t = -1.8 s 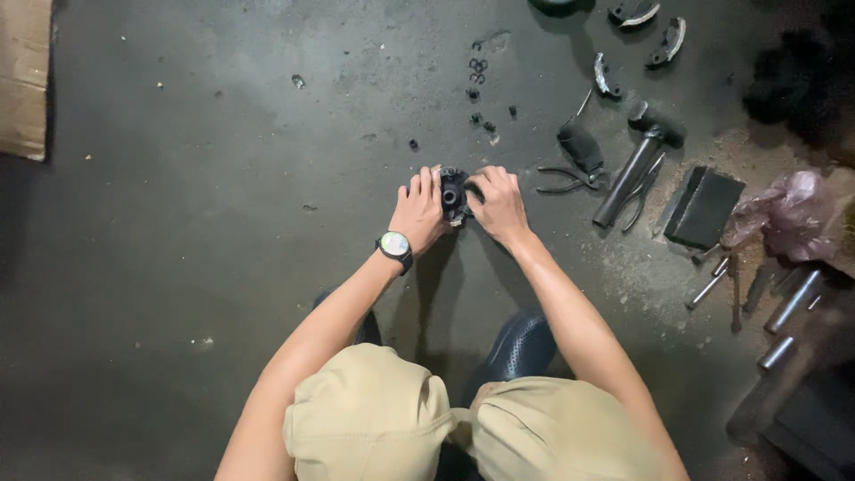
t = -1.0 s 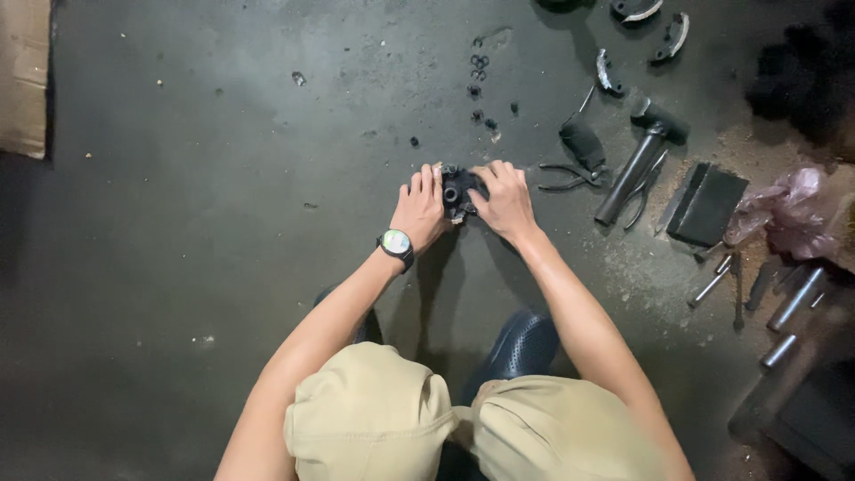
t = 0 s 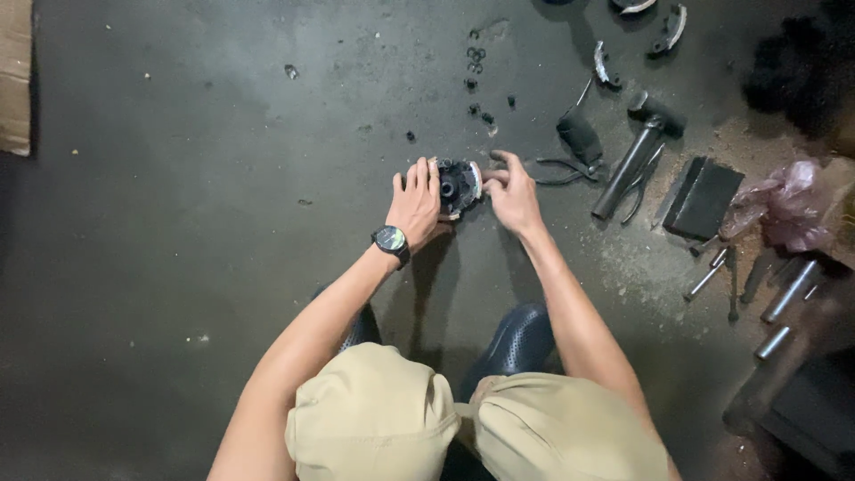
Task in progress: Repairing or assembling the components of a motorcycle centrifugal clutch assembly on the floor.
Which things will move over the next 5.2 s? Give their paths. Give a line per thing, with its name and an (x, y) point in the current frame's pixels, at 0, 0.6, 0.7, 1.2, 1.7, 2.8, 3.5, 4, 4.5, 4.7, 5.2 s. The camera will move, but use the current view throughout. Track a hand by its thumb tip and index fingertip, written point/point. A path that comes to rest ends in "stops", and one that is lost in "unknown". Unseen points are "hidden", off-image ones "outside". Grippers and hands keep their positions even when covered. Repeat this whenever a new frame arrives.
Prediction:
round centrifugal clutch assembly: (450, 188) (483, 203) (481, 194) (471, 210) (469, 197) (434, 182) (433, 186) (433, 186) (434, 184) stops
left hand: (448, 224)/(430, 161) (491, 255)/(465, 156) (491, 243)/(458, 148) (479, 254)/(470, 166) (465, 231)/(467, 166) (448, 213)/(413, 153) (433, 182)/(438, 182) (439, 188)/(434, 177) (434, 213)/(414, 158) (434, 212)/(414, 159) (442, 210)/(419, 154)
right hand: (491, 180)/(494, 152) (513, 200)/(489, 177) (495, 219)/(486, 166) (474, 242)/(477, 173) (471, 215)/(485, 169) (471, 171)/(496, 171) (455, 194)/(454, 171) (456, 187)/(458, 177) (449, 175)/(448, 167) (448, 174)/(447, 160) (479, 175)/(480, 148)

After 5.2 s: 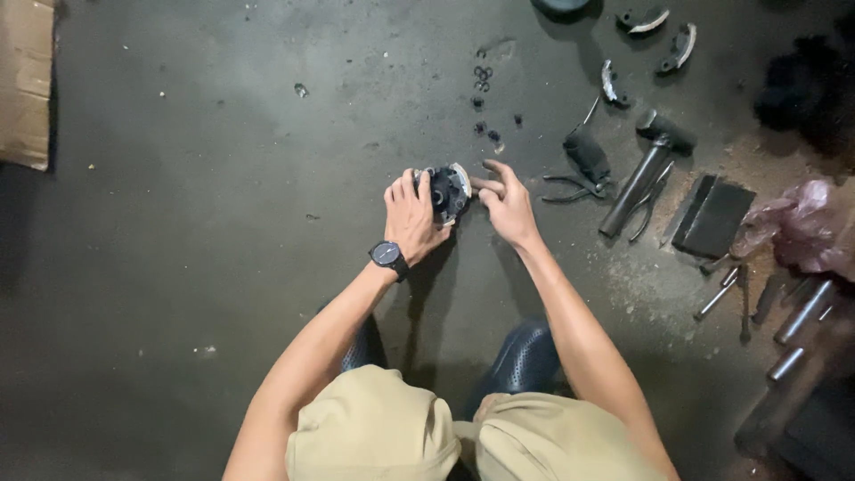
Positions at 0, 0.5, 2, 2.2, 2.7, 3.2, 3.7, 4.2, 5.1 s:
round centrifugal clutch assembly: (442, 195) (469, 216) (441, 187) (446, 187) (442, 189) (450, 186) stops
left hand: (447, 225)/(424, 170) (471, 266)/(443, 172) (455, 216)/(468, 160) (455, 219)/(437, 152) (451, 220)/(427, 163) (448, 216)/(438, 156) stops
right hand: (484, 191)/(486, 165) (490, 221)/(475, 187) (491, 203)/(506, 182) (492, 192)/(508, 172) (468, 168)/(493, 163) (510, 135)/(513, 126) (462, 180)/(462, 169) (468, 176)/(469, 163) (463, 174)/(461, 164)

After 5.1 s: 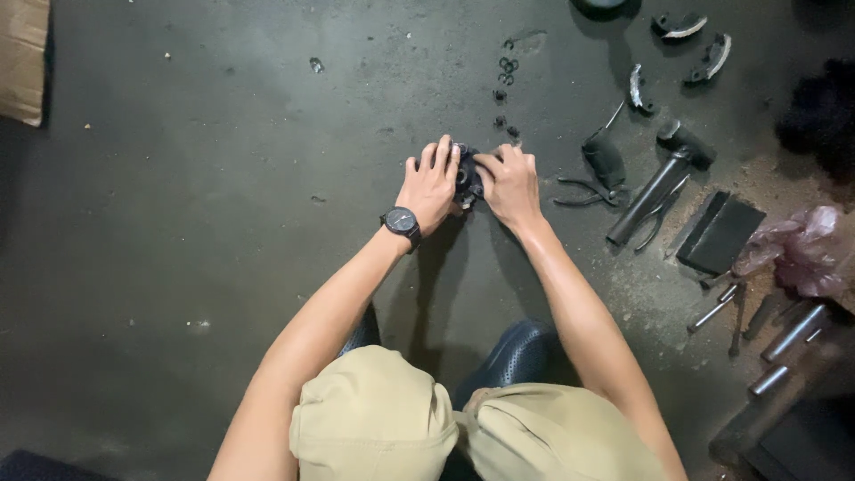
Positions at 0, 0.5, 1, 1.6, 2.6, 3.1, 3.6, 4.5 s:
right hand: (478, 169)/(477, 158) (481, 166)/(487, 165) (490, 169)/(481, 156) (486, 166)/(499, 151) (489, 179)/(509, 144) (485, 185)/(486, 157) (475, 175)/(481, 162) (509, 179)/(517, 142)

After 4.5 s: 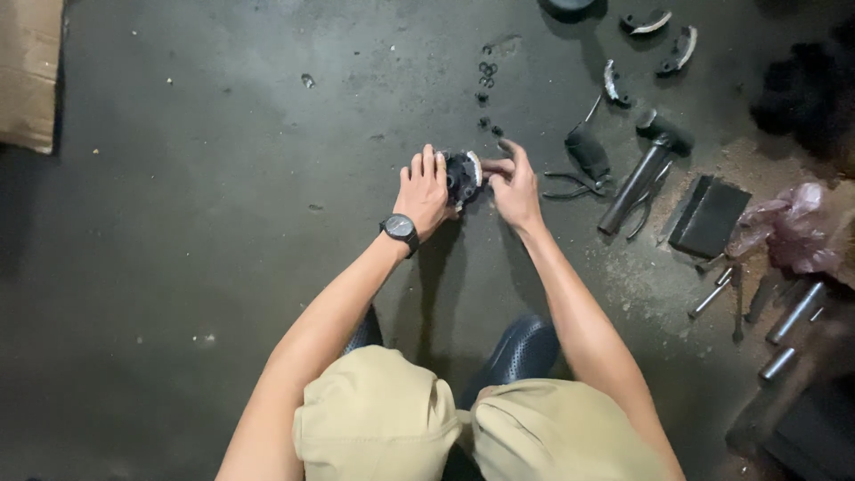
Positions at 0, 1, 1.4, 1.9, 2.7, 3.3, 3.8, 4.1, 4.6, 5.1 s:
round centrifugal clutch assembly: (454, 180) (488, 203) (487, 213) (498, 234) (503, 235) (505, 217) (505, 228) (497, 222) (460, 166) (455, 181)
left hand: (453, 220)/(438, 155) (490, 264)/(485, 158) (493, 268)/(489, 168) (492, 272)/(519, 199) (497, 293)/(515, 185) (503, 281)/(497, 153) (495, 281)/(517, 176) (491, 273)/(501, 178) (462, 202)/(487, 154) (452, 212)/(441, 144)
right hand: (496, 176)/(501, 141) (483, 248)/(501, 160) (488, 246)/(501, 170) (521, 194)/(485, 182) (494, 278)/(513, 176) (517, 257)/(515, 173) (495, 273)/(520, 172) (495, 261)/(507, 176) (532, 159)/(536, 148) (499, 77)/(500, 62)

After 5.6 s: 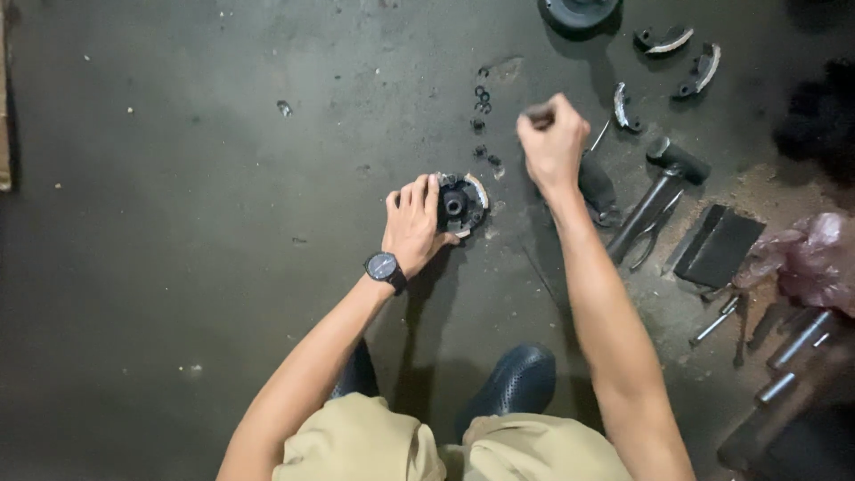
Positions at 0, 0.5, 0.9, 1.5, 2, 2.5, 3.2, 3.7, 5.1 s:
left hand: (453, 242)/(431, 175) (456, 240)/(432, 171) (456, 241)/(432, 173) (455, 242)/(433, 174) (458, 241)/(433, 171) (456, 238)/(433, 169) (456, 241)/(434, 174) (456, 241)/(434, 174) (468, 106)/(471, 94)
right hand: (526, 116)/(533, 116) (450, 178)/(453, 168) (451, 183)/(453, 170) (484, 91)/(495, 86) (491, 206)/(492, 195) (477, 216)/(478, 204) (496, 111)/(503, 99) (487, 120)/(496, 116) (567, 219)/(568, 207)

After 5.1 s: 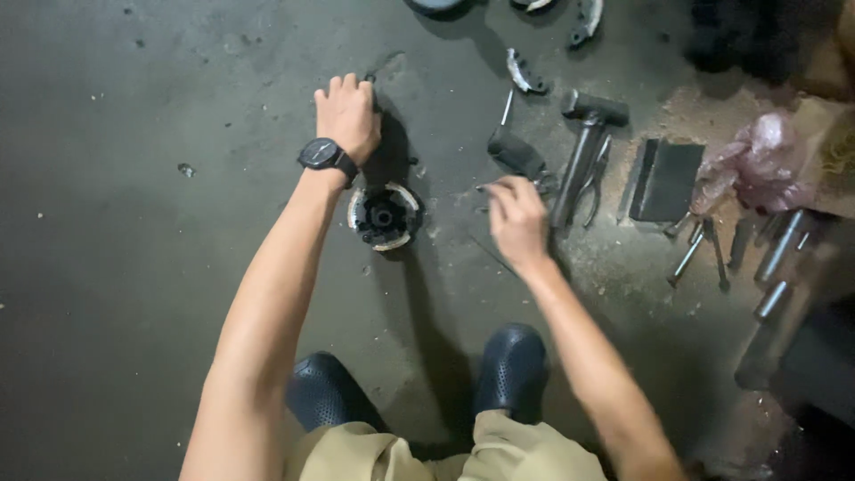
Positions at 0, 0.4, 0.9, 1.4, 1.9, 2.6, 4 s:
dark metal pliers: (542, 184) (509, 196) (426, 215) (409, 238) (398, 243) (435, 235) (436, 246)
left hand: (368, 115)/(367, 101) (359, 172)/(356, 164) (356, 217)/(358, 204) (363, 225)/(362, 216) (374, 238)/(364, 234) (383, 243)/(391, 238) (391, 253)/(408, 239)
right hand: (495, 198)/(491, 186) (525, 198)/(520, 182) (399, 220)/(404, 218) (414, 232)/(406, 241) (393, 249)/(414, 256) (434, 238)/(414, 245) (420, 260)/(419, 265)

